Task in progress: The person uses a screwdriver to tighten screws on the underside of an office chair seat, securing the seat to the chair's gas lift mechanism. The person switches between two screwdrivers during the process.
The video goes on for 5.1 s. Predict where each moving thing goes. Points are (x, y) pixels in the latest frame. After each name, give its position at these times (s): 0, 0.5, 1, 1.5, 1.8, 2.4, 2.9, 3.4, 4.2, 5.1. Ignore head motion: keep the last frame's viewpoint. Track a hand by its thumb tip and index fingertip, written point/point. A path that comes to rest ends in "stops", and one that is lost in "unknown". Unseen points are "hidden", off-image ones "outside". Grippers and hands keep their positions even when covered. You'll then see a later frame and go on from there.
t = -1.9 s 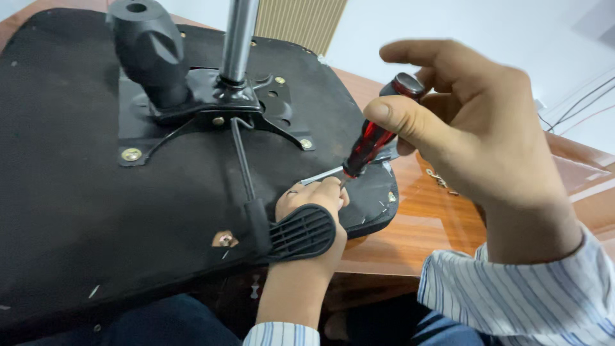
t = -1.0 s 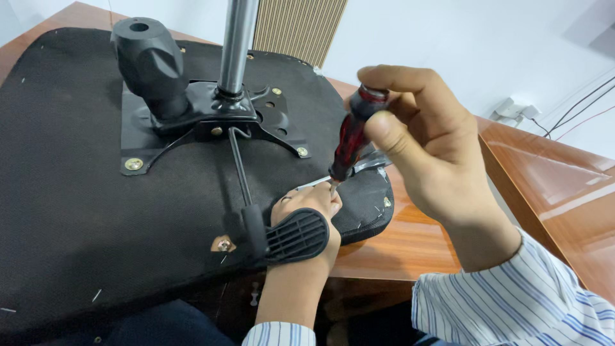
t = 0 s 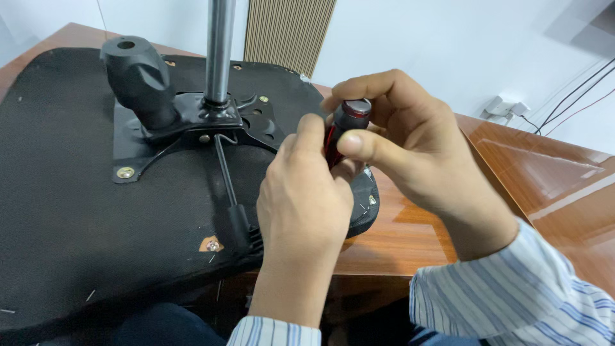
red and black screwdriver: (341, 135) (340, 146) (340, 144) (339, 156) (367, 154) (422, 198) (378, 229) stops
black-handled screwdriver: (345, 166) (345, 166) (345, 166) (345, 166) (345, 166) (347, 170) (369, 184) (373, 189) (399, 166) (378, 179)
left hand: (351, 159)/(324, 145) (340, 172)/(334, 149) (344, 177)/(328, 166) (330, 196)/(322, 178) (320, 192)/(322, 175) (333, 208)/(309, 199) (335, 193)/(331, 193) (351, 215)/(341, 211) (308, 219)/(305, 215) (303, 218)/(298, 224)
right hand: (347, 129)/(340, 94) (354, 127)/(346, 97) (358, 125)/(351, 91) (357, 146)/(349, 113) (405, 121)/(401, 102) (448, 208)/(451, 209) (414, 206)/(413, 186) (370, 182)/(379, 170) (411, 143)/(414, 146) (371, 149)/(402, 141)

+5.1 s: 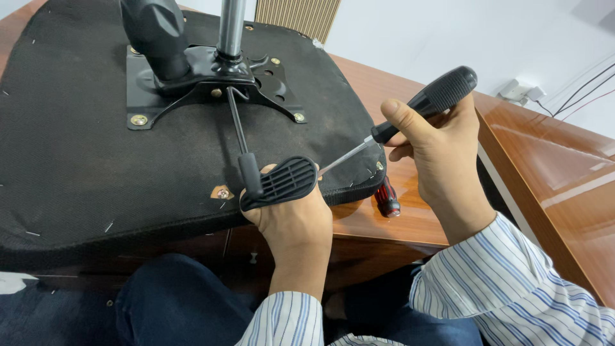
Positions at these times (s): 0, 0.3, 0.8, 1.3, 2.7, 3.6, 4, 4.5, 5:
black-handled screwdriver: (396, 126) (396, 121) (387, 108) (372, 75) (359, 68) (374, 90) (378, 87) (376, 87) (373, 90)
left hand: (314, 175)/(309, 181) (317, 178)/(312, 174) (322, 169)/(317, 173) (320, 167)/(314, 169) (315, 166)/(316, 166) (341, 143)/(344, 139) (342, 144)/(342, 139) (339, 147)/(340, 140) (335, 151)/(338, 147)
right hand: (390, 102)/(421, 97) (390, 100)/(426, 87) (372, 93)/(419, 68) (379, 54)/(392, 27) (373, 68)/(383, 29) (389, 69)/(383, 10) (394, 48)/(389, 15) (407, 52)/(391, 16) (418, 50)/(409, 13)

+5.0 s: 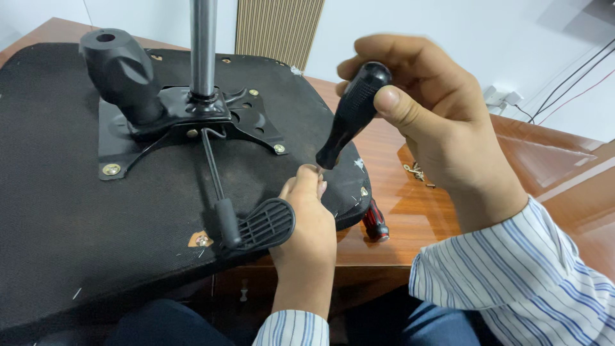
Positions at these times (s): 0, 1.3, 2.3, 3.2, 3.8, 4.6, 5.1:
red and black screwdriver: (374, 220) (374, 220) (374, 220) (417, 182) (448, 143) (442, 139) (423, 136)
black-handled screwdriver: (342, 131) (389, 120) (434, 160) (400, 193) stops
left hand: (316, 184)/(319, 178) (305, 203)/(299, 187) (372, 196)/(359, 176) (369, 198)/(363, 187) (369, 196)/(363, 190) (369, 196)/(364, 179) (368, 194)/(361, 182)
right hand: (380, 96)/(370, 56) (411, 107)/(458, 48) (460, 159)/(489, 154) (430, 185)/(434, 167) (485, 127)/(494, 107) (468, 121)/(477, 102) (437, 113)/(453, 86)

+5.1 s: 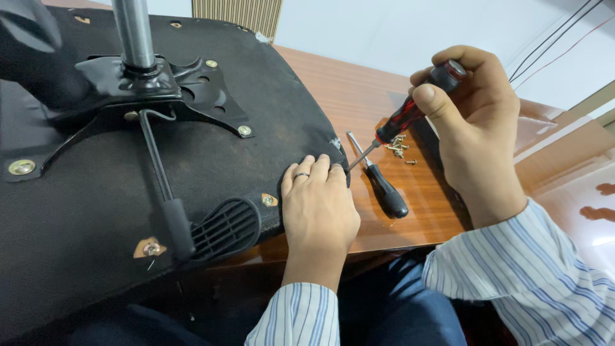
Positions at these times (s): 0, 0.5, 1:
right hand: (419, 89)/(438, 56) (433, 89)/(431, 67) (437, 91)/(437, 65)

